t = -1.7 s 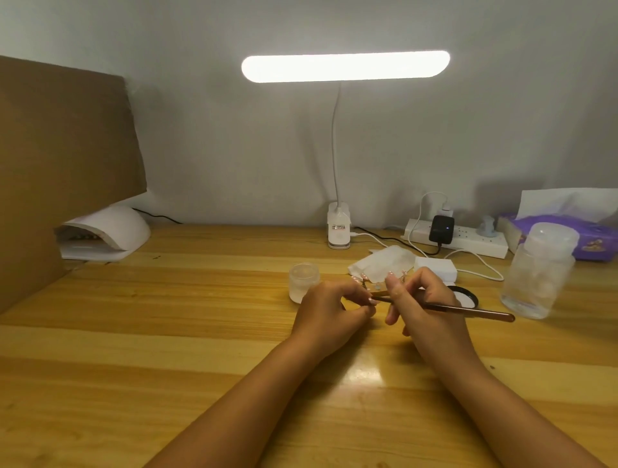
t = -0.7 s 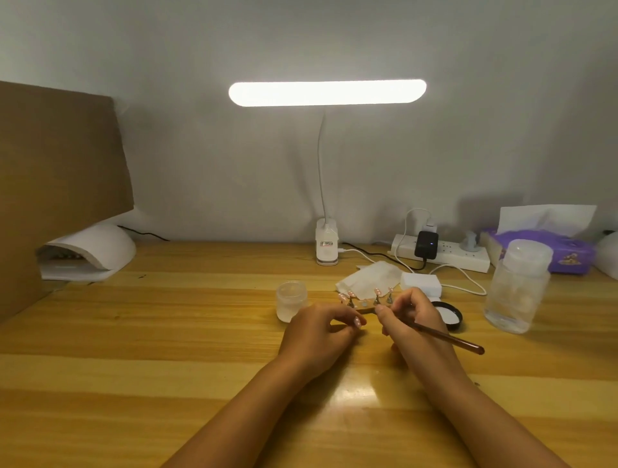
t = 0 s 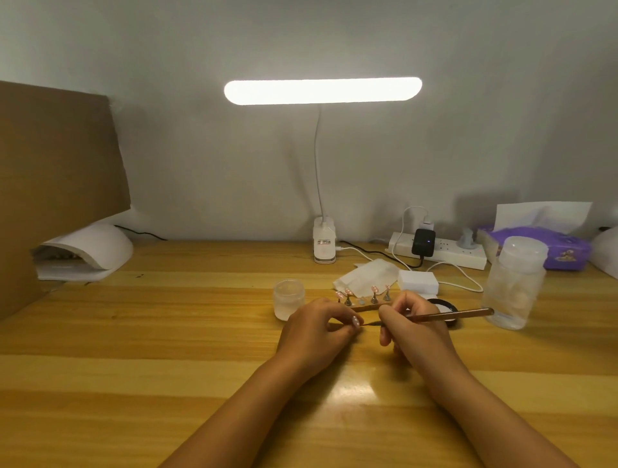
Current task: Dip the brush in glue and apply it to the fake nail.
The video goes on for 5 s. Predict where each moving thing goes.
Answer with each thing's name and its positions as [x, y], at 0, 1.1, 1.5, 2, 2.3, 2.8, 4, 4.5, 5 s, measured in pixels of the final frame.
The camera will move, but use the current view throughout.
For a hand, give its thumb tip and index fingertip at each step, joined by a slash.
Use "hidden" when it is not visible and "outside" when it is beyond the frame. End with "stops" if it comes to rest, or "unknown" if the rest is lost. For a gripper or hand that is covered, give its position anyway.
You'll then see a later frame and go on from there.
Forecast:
copper-handled nail brush: [430, 317] [421, 330] [422, 331] [385, 333] [371, 336] [396, 322] [385, 331] [388, 328] [385, 332]
wooden rack of fake nails: [366, 308] [366, 308] [366, 308] [366, 308] [366, 308] [362, 308] [367, 327] stops
pink fake nail on metal peg: [355, 321] [357, 323] [357, 322] [355, 316] [356, 316] [387, 300] [371, 318] [370, 311] [368, 312]
pink fake nail on metal peg: [375, 295] [375, 295] [375, 295] [375, 296] [375, 296] [374, 296] [378, 312] [384, 308] [384, 311]
left hand: [359, 322]/[363, 318] [361, 324]/[362, 318] [360, 324]/[362, 319] [359, 319]/[354, 295] [361, 319]/[356, 290] [357, 316]/[345, 286] [360, 330]/[359, 309] [355, 324]/[347, 299] [355, 318]/[344, 301]
right hand: [378, 306]/[383, 318] [362, 312]/[374, 320] [362, 315]/[375, 322] [355, 313]/[367, 297] [350, 325]/[357, 300] [379, 303]/[391, 282] [374, 323]/[372, 294] [386, 321]/[381, 292] [384, 320]/[379, 297]

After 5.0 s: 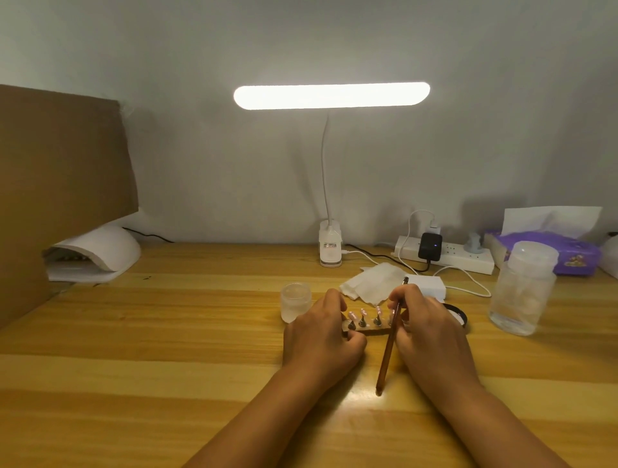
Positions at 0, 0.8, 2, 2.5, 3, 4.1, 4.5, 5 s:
copper-handled nail brush: [392, 337] [375, 345] [423, 299] [420, 305] [390, 311] [397, 314] [431, 305] [437, 311]
small translucent glue jar: [295, 302] [290, 301] [341, 319] [351, 327] [348, 325] [347, 322] [300, 291] [291, 297]
wooden rack of fake nails: [374, 329] [367, 312] stops
pink fake nail on metal peg: [377, 317] [365, 300] stops
pink fake nail on metal peg: [391, 316] hidden [370, 327] stops
left hand: [363, 323]/[351, 305] [348, 311]/[341, 282] [364, 342]/[330, 303] [372, 345]/[337, 307] [374, 344]/[336, 306] [374, 341]/[336, 303] [323, 293]/[289, 279] [307, 298]/[277, 272]
right hand: [392, 325]/[387, 302] [374, 333]/[365, 308] [382, 298]/[386, 296] [379, 298]/[384, 301] [362, 315]/[366, 312] [365, 314]/[366, 306] [403, 283]/[393, 281] [397, 293]/[393, 299]

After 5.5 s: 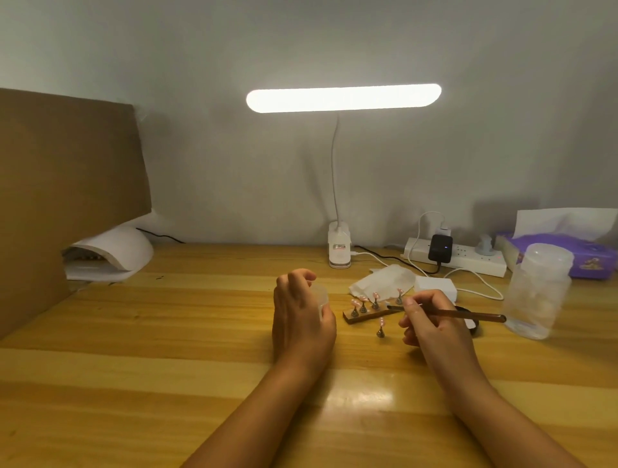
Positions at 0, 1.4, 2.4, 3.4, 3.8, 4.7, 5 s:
copper-handled nail brush: [447, 314] [450, 325] [455, 326] [444, 337] [449, 334] [451, 333] [439, 325]
left hand: [325, 302]/[314, 273] [380, 331]/[378, 326] stops
right hand: [405, 298]/[402, 304] [395, 306]/[402, 321] [399, 294]/[402, 316] [385, 313]/[394, 326] [388, 311]/[397, 324] [386, 318]/[398, 323] [387, 327]/[400, 329]

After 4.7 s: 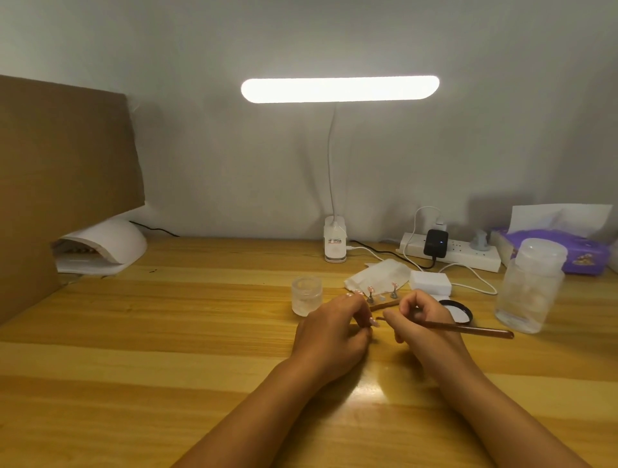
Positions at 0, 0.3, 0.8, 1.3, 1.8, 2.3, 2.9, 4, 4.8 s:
copper-handled nail brush: [445, 326] [433, 319] [432, 318] [447, 325] [438, 322] [433, 318] [444, 324] [437, 326] [438, 323]
right hand: [381, 312]/[393, 317] [381, 321]/[395, 322] [380, 321]/[394, 323] [389, 293]/[391, 300] [385, 322]/[395, 325] [383, 319]/[395, 317] [384, 304]/[394, 310] [382, 316]/[391, 317] [383, 304]/[394, 314]

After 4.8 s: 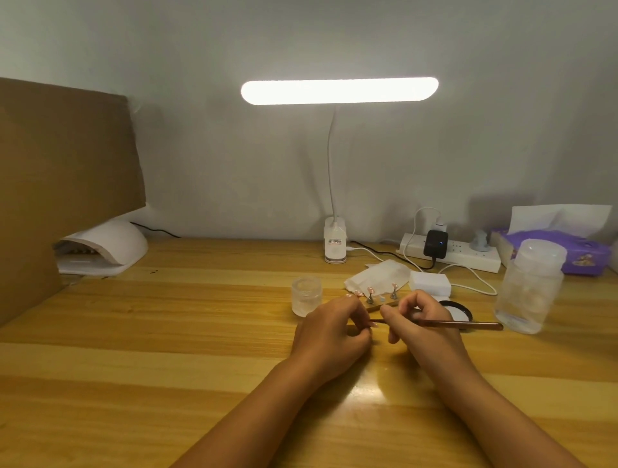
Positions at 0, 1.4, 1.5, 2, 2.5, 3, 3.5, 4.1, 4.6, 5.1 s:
copper-handled nail brush: [437, 323] [420, 340] [419, 342] [420, 344] [440, 331] [430, 338] [424, 342] [427, 336] [433, 334] [428, 338]
wooden rack of fake nails: [375, 308] [375, 308] [375, 308] [375, 308] [373, 308] [379, 320] [380, 326] [383, 325] [384, 322] [375, 305]
pink fake nail on metal peg: [370, 296] [370, 296] [370, 296] [370, 296] [370, 297] [378, 308] [384, 314] [383, 313] [383, 311] [370, 296]
pink fake nail on metal peg: [372, 325] [374, 320] [373, 320] [378, 316] [412, 305] [406, 305] [399, 312] [398, 311] [397, 309] [381, 292]
pink fake nail on metal peg: [394, 292] [394, 292] [394, 292] [394, 292] [395, 292] hidden hidden [413, 309] [413, 308] [404, 312]
left hand: [373, 326]/[371, 322] [374, 327]/[365, 309] [373, 328]/[364, 309] [381, 321]/[369, 309] [356, 307]/[342, 293] [356, 319]/[352, 308] [360, 319]/[358, 307] [361, 317]/[357, 306] [359, 317]/[357, 306] [350, 300]/[345, 296]
right hand: [382, 305]/[393, 315] [374, 326]/[381, 300] [369, 325]/[380, 298] [373, 318]/[383, 296] [407, 307]/[419, 288] [399, 309]/[410, 289] [395, 314]/[402, 295] [408, 314]/[412, 291] [414, 310]/[420, 290] [402, 308]/[408, 293]

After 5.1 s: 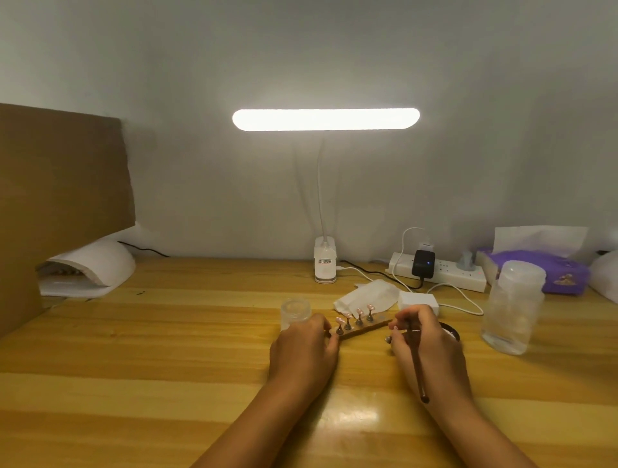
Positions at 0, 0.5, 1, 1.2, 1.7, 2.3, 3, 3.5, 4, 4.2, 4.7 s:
copper-handled nail brush: [416, 361] [397, 380] [413, 366] [426, 351] [431, 341] [422, 352] [424, 358] [421, 360] stops
pink fake nail on metal peg: [392, 335] [368, 347] [359, 346] stops
left hand: [339, 322]/[334, 317] [357, 347]/[351, 340] [362, 350]/[354, 350] [358, 349]/[355, 349] stops
right hand: [390, 330]/[396, 315] [364, 348]/[366, 331] [376, 316]/[378, 314] [377, 323]/[380, 319] [380, 315]/[378, 326] [364, 339]/[374, 346] [360, 342]/[370, 344] [362, 351]/[372, 351] [365, 353]/[375, 350] [360, 341]/[370, 342] [357, 340]/[367, 343]

